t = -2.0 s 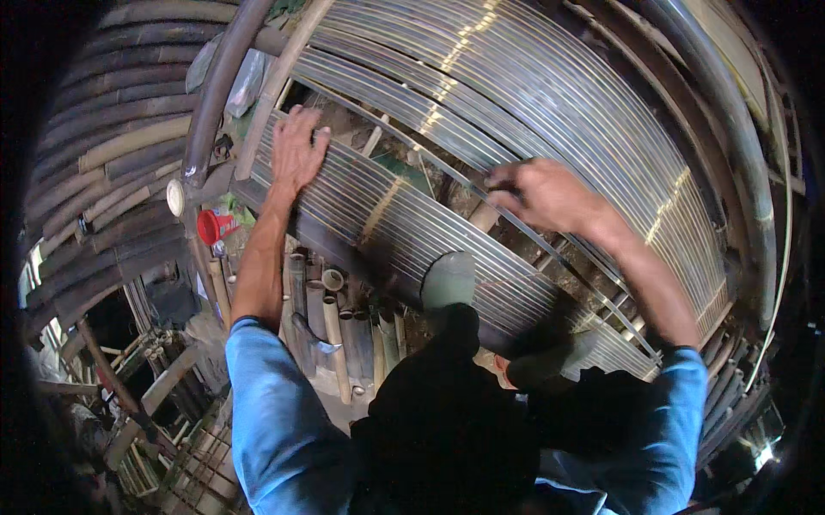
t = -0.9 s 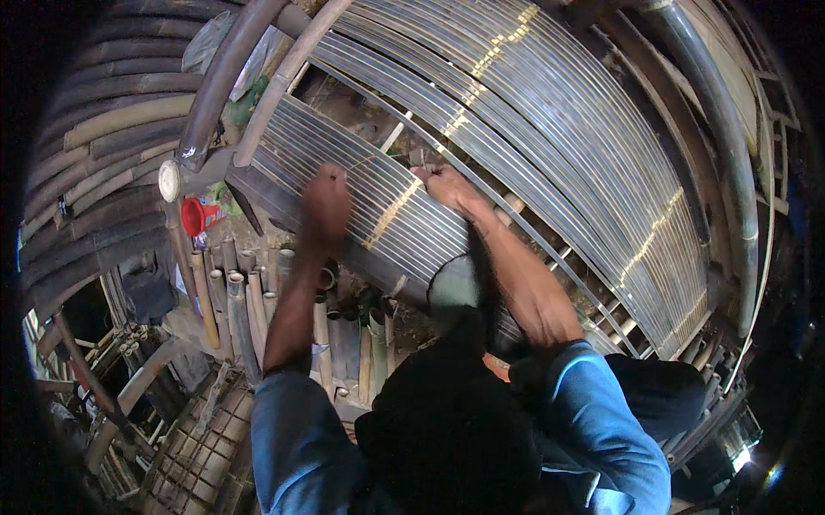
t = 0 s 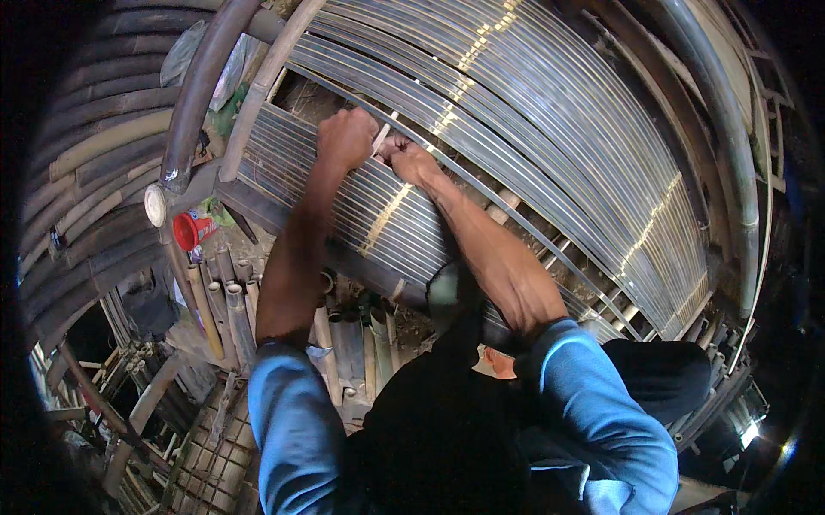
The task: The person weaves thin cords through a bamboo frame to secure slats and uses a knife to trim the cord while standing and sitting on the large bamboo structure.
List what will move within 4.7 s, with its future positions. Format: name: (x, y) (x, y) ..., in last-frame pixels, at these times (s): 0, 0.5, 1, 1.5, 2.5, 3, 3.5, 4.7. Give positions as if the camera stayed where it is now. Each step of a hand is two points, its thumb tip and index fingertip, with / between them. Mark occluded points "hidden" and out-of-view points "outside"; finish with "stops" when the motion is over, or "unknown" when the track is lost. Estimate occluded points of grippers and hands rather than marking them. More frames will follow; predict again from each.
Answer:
long thin bamboo slat: (496, 200) (496, 200) (496, 200) (496, 200) (490, 217) (474, 227) (551, 272) (551, 272)
thin reddish-brown cord: (375, 151) (365, 163) (330, 185) (308, 209) (250, 212) (266, 210) (326, 137) (301, 193)
left hand: (366, 132)/(367, 125) (356, 177)/(371, 153) (287, 213)/(278, 187) (207, 289)/(236, 309) (106, 277)/(117, 280) (145, 220)/(159, 223) (282, 122)/(287, 110) (223, 205)/(231, 186)
right hand: (380, 148)/(375, 154) (389, 175)/(388, 170) (385, 168)/(386, 142) (375, 165)/(369, 156) (422, 180)/(428, 164) (432, 202)/(434, 207) (417, 167)/(417, 148) (403, 160)/(413, 137)

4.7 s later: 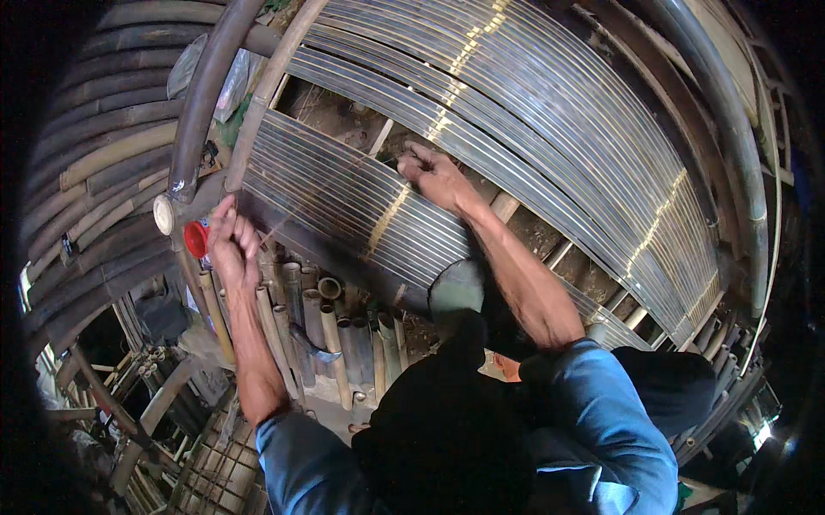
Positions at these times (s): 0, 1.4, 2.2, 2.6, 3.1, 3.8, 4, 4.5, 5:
thin reddish-brown cord: hidden (529, 277) (520, 271) (496, 234) (519, 251) (534, 264) (511, 276) (500, 289) hidden
left hand: (228, 216)/(235, 198) (485, 279)/(474, 275) (509, 269)/(493, 269) (416, 110)/(437, 124) (527, 237)/(526, 230) (519, 274)/(530, 243) (484, 265)/(478, 236) (460, 318)/(443, 336) (413, 316)/(410, 333)
right hand: (402, 167)/(411, 144) (574, 286)/(576, 287) (557, 283)/(550, 278) (553, 262)/(545, 243) (534, 250)/(526, 248) (559, 266)/(556, 249) (548, 257)/(537, 242) (541, 271)/(536, 272) (530, 296)/(542, 274)

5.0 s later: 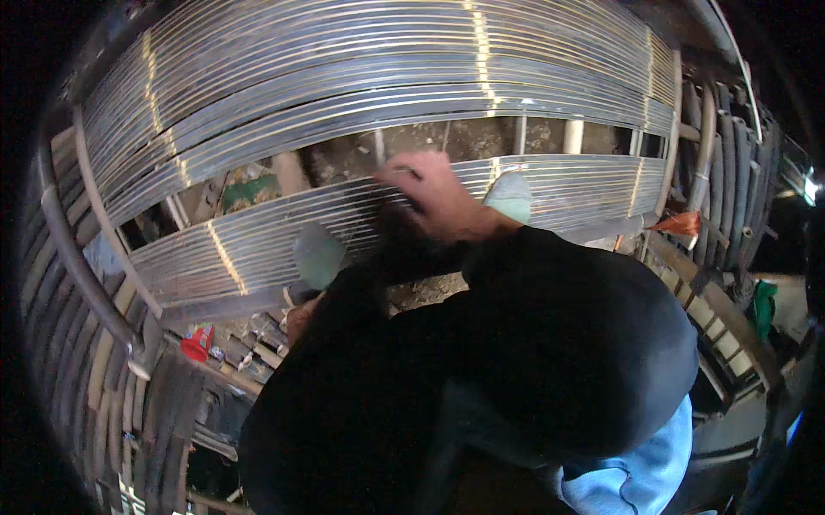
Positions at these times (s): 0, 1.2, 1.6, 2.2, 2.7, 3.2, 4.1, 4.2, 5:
thin reddish-brown cord: hidden hidden hidden hidden hidden (520, 171) (532, 166) (530, 167) (548, 165)
left hand: (322, 298)/(332, 313) (384, 151)/(379, 139) (408, 132)/(401, 116) (425, 128)/(418, 113) (433, 124)/(428, 114) (474, 134)/(475, 124) (473, 186)/(468, 156) (472, 185)/(462, 159) (530, 143)/(523, 136)
right hand: (398, 206)/(384, 178) (517, 180)/(524, 187) (516, 176)/(527, 176) (516, 173)/(526, 173) (525, 178)/(533, 184) (524, 167)/(536, 184) (541, 169)/(549, 191) (541, 169)/(549, 191) (589, 222)/(588, 201)

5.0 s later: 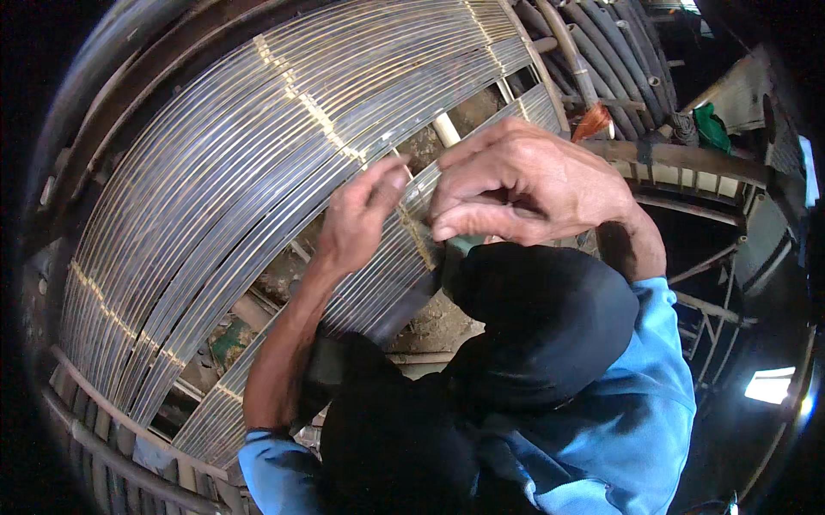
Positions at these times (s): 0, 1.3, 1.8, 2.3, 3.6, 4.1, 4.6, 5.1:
thin reddish-brown cord: (419, 196) (432, 164) (463, 169) (418, 204) hidden hidden hidden hidden
left hand: (401, 181)/(398, 174) (396, 169)/(403, 159) (427, 198)/(421, 155) (444, 306)/(441, 308) (305, 174)/(283, 176) unknown
right hand: (457, 232)/(455, 211) (452, 162)/(452, 161) (496, 164)/(498, 174) (392, 166)/(400, 178) (445, 194)/(439, 188) (495, 99)/(500, 109) (503, 112)/(514, 100) (532, 130)/(533, 128)

